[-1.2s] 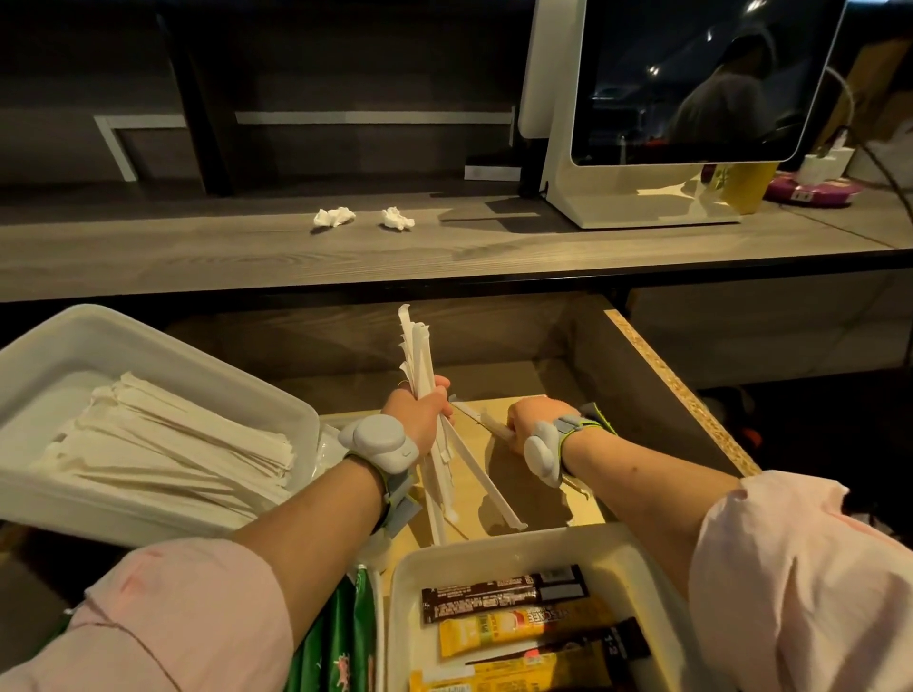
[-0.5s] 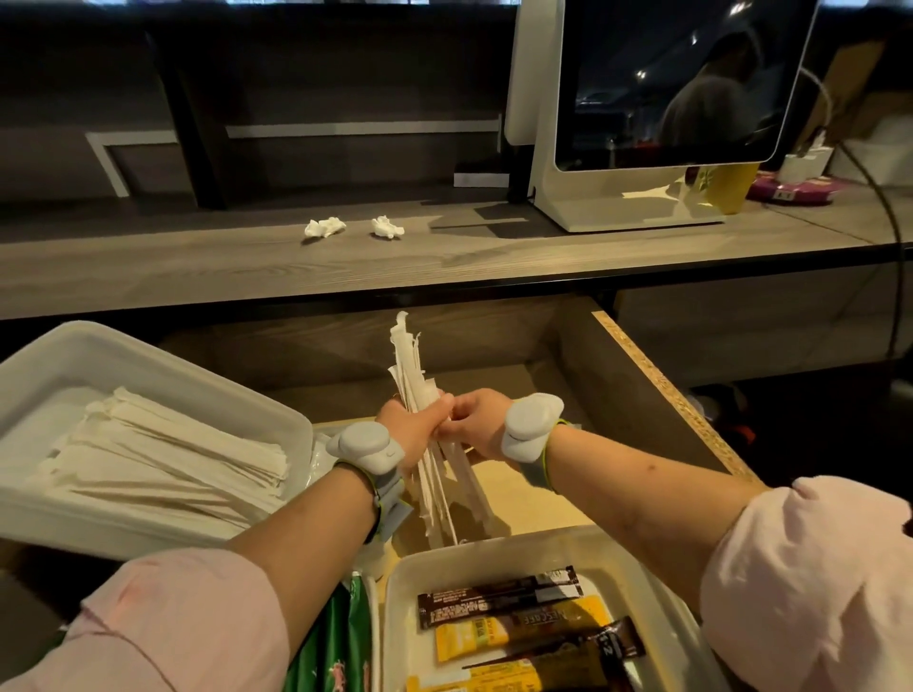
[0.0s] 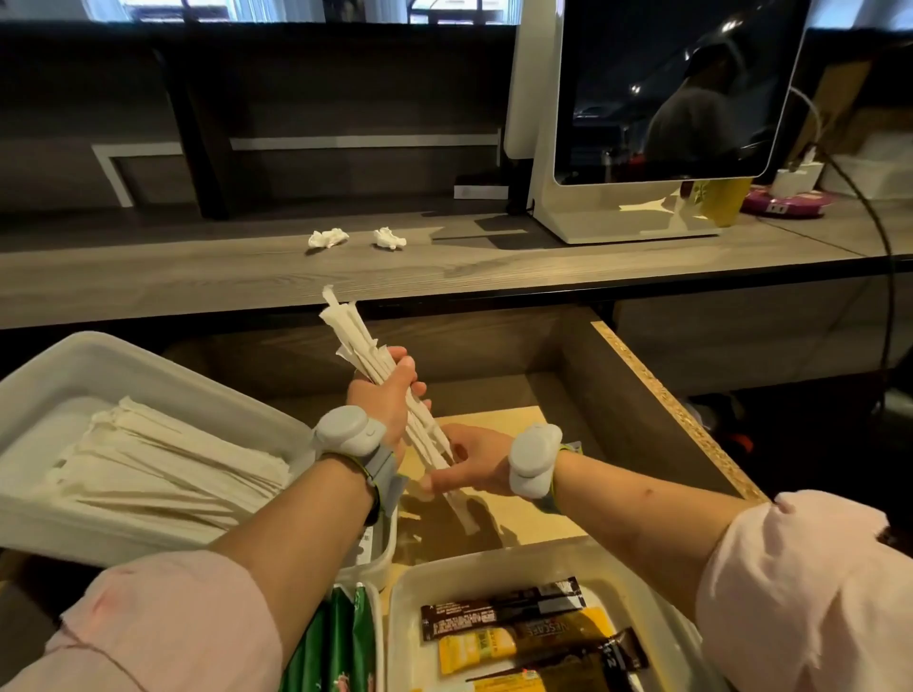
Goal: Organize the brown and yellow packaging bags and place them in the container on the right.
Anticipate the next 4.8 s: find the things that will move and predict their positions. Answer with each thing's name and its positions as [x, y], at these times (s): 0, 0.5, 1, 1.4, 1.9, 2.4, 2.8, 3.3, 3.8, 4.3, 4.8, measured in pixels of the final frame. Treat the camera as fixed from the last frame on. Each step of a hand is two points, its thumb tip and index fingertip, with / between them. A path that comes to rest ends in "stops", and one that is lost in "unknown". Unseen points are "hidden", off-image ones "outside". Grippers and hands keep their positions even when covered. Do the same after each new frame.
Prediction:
bundle of paper-wrapped straws: [391, 388] [369, 358] [373, 402] [387, 492] [299, 383] [180, 423] [188, 440] hidden hidden hidden hidden
white plastic tub of straws: [143, 454] [143, 454] [143, 454] [143, 454] [143, 454] [143, 454] [157, 467] [326, 353] [512, 445] [497, 479] [497, 479]
left hand: [410, 362]/[412, 352] [368, 312]/[365, 316] [410, 400]/[393, 429] [441, 467]/[418, 486] [312, 353]/[332, 369] [102, 283]/[110, 248] [69, 382]/[79, 361] [191, 353]/[217, 343] [412, 429]/[407, 434] [377, 445]/[406, 441] [493, 514]/[465, 526]
right hand: [417, 477]/[420, 462] [493, 354]/[462, 383] [440, 304]/[432, 311] [428, 345]/[393, 388] [288, 446]/[277, 398] [188, 453]/[179, 433] [261, 430]/[260, 407] [423, 336]/[439, 326] [581, 423]/[588, 405] [521, 460]/[512, 433] [513, 454]/[511, 446]

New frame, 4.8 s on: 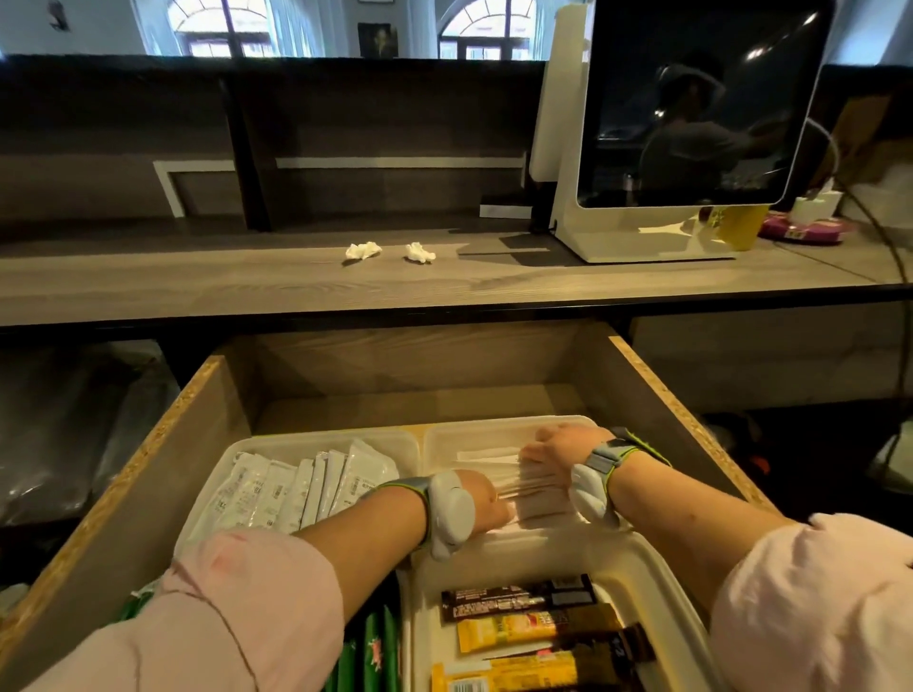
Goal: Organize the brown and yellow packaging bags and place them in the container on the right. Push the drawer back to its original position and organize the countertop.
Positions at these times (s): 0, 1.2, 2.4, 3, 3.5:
wooden drawer: [417, 514] [421, 621] [429, 439] [422, 371] [426, 370]
left hand: [512, 509]/[484, 521] outside [419, 446]/[398, 368] [391, 337]/[392, 290] [398, 274]/[383, 285]
right hand: [531, 456]/[529, 450] outside [438, 452]/[435, 365] [431, 337]/[450, 300] [400, 279]/[436, 280]

